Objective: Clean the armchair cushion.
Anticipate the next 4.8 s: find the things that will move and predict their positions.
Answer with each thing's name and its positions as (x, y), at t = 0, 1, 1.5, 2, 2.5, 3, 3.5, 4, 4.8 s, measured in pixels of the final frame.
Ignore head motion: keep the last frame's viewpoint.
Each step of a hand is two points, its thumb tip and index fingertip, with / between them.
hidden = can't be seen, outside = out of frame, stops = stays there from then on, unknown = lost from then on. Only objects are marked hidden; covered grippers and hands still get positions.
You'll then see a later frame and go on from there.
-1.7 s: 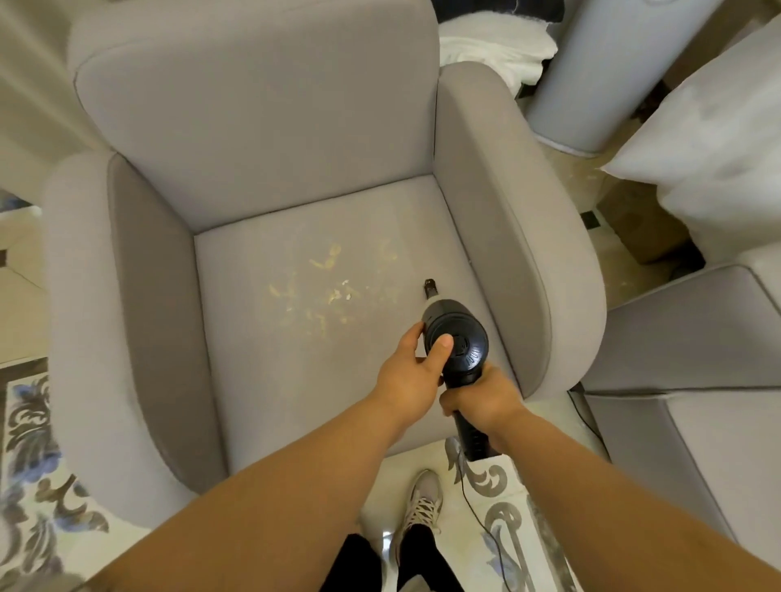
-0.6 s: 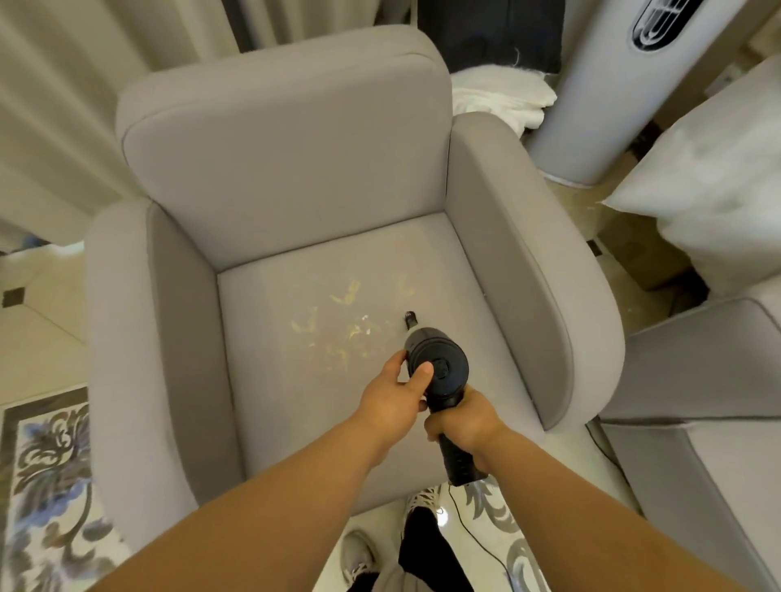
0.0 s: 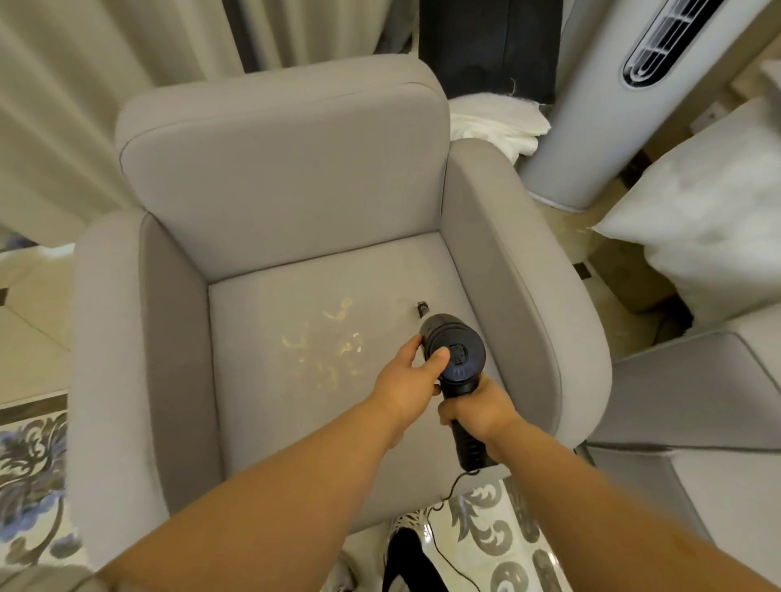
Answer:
black handheld vacuum cleaner: (456, 360) (418, 357) (428, 336) (390, 362) (427, 310) (407, 337) (439, 319) (425, 341) (376, 510)
left hand: (445, 349)/(424, 330) (408, 337)/(385, 328) (416, 318)/(394, 313) (377, 344)/(355, 341) (415, 293)/(393, 288) (394, 316)/(374, 311) (426, 296)/(407, 291) (412, 321)/(393, 316) (352, 501)/(337, 468)
right hand: (440, 421)/(443, 396) (405, 419)/(407, 391) (418, 393)/(419, 369) (382, 430)/(381, 403) (418, 368)/(418, 345) (399, 396)/(399, 372) (427, 374)/(429, 351) (416, 399)/(417, 376) outside/(365, 549)

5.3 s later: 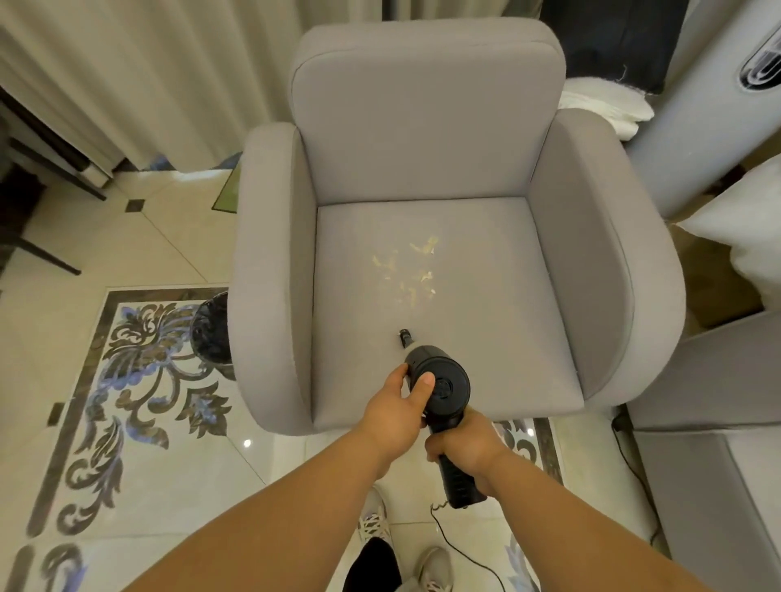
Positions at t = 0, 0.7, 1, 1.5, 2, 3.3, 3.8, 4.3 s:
black handheld vacuum cleaner: (443, 392) (443, 399) (375, 389) (427, 375) (385, 362) (382, 304) (425, 312) (382, 278)
left hand: (430, 372)/(409, 358) (427, 379)/(411, 365) (360, 372)/(346, 362) (412, 357)/(398, 346) (369, 341)/(357, 333) (368, 280)/(359, 277) (414, 287)/(402, 287) (371, 255)/(361, 257)
right hand: (428, 457)/(428, 429) (438, 457)/(434, 427) (371, 447)/(370, 418) (421, 434)/(421, 408) (380, 418)/(380, 393) (372, 353)/(376, 332) (419, 365)/(418, 347) (378, 323)/(381, 303)

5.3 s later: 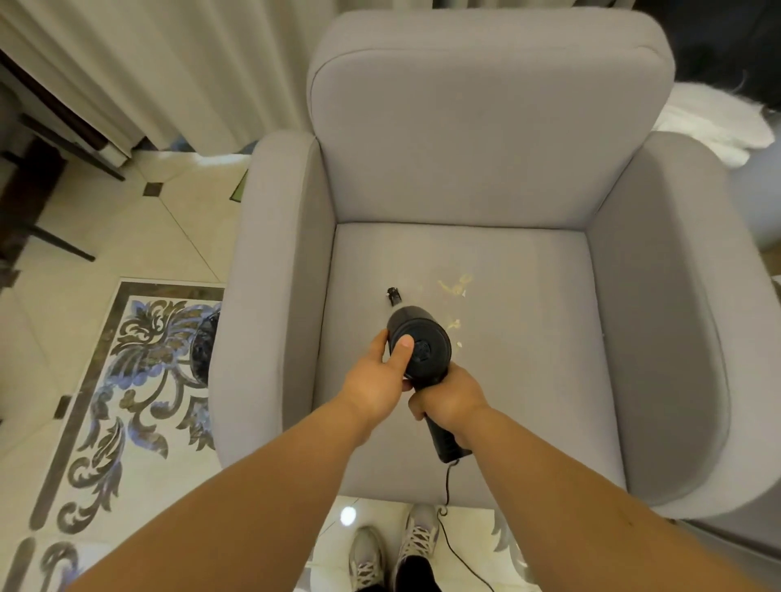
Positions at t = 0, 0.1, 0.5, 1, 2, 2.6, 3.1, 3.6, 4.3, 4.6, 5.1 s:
black handheld vacuum cleaner: (425, 354) (430, 360) (447, 408) (460, 505) outside (555, 545) (553, 579) outside (473, 463) (461, 394) (431, 351)
left hand: (412, 334)/(395, 322) (418, 341)/(402, 329) (437, 391)/(419, 370) (451, 493)/(428, 453) outside (550, 541)/(507, 487) (553, 576)/(508, 519) outside/(488, 561) (462, 448)/(435, 420) (447, 372)/(425, 352) (417, 330)/(401, 319)
right hand: (414, 413)/(414, 384) (419, 422)/(418, 394) (435, 472)/(433, 439) (441, 577)/(438, 540) outside outside/(525, 573) outside outside (459, 535)/(457, 502) (442, 469)/(441, 436) (418, 415)/(418, 392)

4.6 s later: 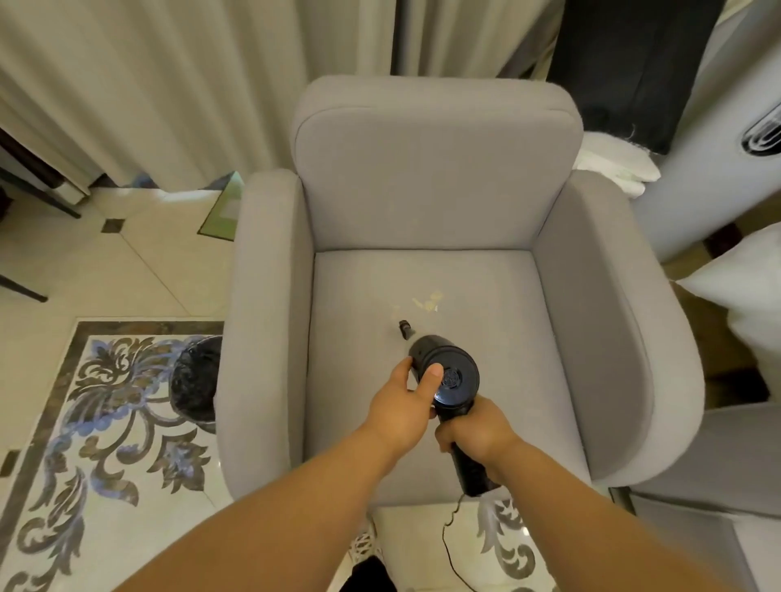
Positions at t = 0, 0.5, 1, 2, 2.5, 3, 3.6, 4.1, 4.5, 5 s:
black handheld vacuum cleaner: (450, 383) (420, 353) (469, 418) (475, 381) (427, 324) (475, 397) (438, 303) (455, 349) (478, 387) (414, 324)
left hand: (440, 363)/(417, 352) (410, 334)/(391, 329) (461, 405)/(434, 391) (470, 367)/(436, 357) (418, 305)/(397, 304) (470, 382)/(440, 374) (431, 284)/(410, 284) (449, 330)/(423, 327) (471, 371)/(442, 364) (404, 305)/(383, 305)
right hand: (440, 448)/(436, 423) (413, 410)/(410, 391) (464, 485)/(454, 462) (476, 442)/(470, 416) (422, 377)/(419, 361) (473, 460)/(465, 440) (429, 356)/(424, 337) (447, 409)/(439, 394) (476, 455)/(467, 435) (409, 378)/(405, 359)

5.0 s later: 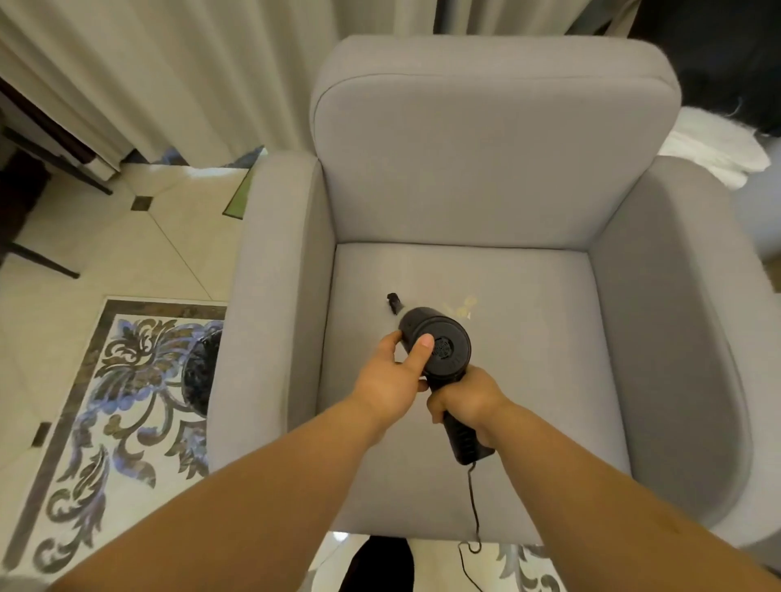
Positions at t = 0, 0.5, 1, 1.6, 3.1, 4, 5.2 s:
black handheld vacuum cleaner: (442, 352) (517, 487) (571, 577) (541, 354) (533, 386) (574, 504) (529, 443)
left hand: (431, 333)/(405, 325) (514, 483)/(477, 450) (577, 579)/(526, 529) (538, 334)/(504, 322) (530, 370)/(495, 352) (580, 499)/(533, 466) (527, 432)/(491, 413)
right hand: (431, 417)/(429, 391) (506, 565)/(505, 538) outside (516, 416)/(513, 391) (510, 450)/(507, 420) (557, 588)/(544, 547) (514, 521)/(505, 491)

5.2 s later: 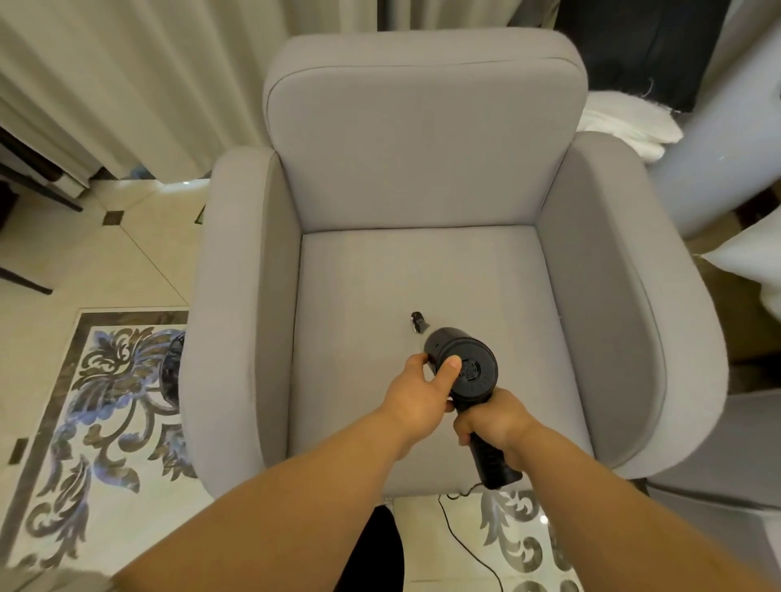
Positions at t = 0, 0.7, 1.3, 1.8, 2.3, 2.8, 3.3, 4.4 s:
black handheld vacuum cleaner: (469, 372) (448, 350) (462, 372) (486, 447) (472, 437) (521, 509) (458, 371) (453, 295)
left hand: (460, 356)/(435, 352) (436, 332)/(417, 330) (453, 355)/(431, 351) (477, 436)/(451, 422) (464, 426)/(437, 411) (515, 501)/(485, 484) (449, 361)/(424, 350) (444, 273)/(425, 277)
right hand: (460, 442)/(454, 421) (442, 415)/(440, 390) (454, 439)/(452, 418) (482, 524)/(477, 495) (467, 508)/(464, 479) outside/(516, 562) (449, 435)/(447, 409) (441, 353)/(439, 336)

